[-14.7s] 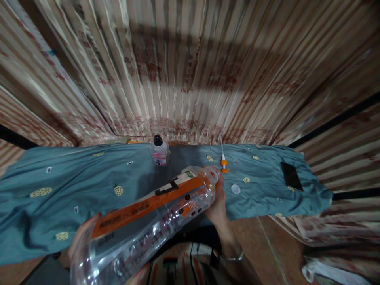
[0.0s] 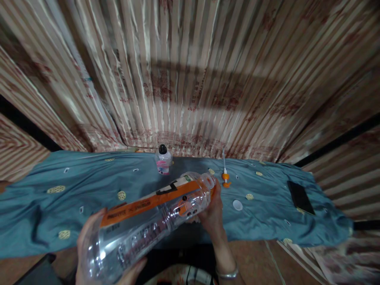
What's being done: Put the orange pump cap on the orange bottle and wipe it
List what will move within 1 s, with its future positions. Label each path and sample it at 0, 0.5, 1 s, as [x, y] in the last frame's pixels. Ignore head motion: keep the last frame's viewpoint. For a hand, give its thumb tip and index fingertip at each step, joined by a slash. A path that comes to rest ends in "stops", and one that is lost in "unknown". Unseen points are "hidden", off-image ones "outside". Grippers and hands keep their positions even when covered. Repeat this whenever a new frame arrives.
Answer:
left hand: [133, 247]/[94, 215] [141, 246]/[101, 210] [140, 244]/[103, 207]

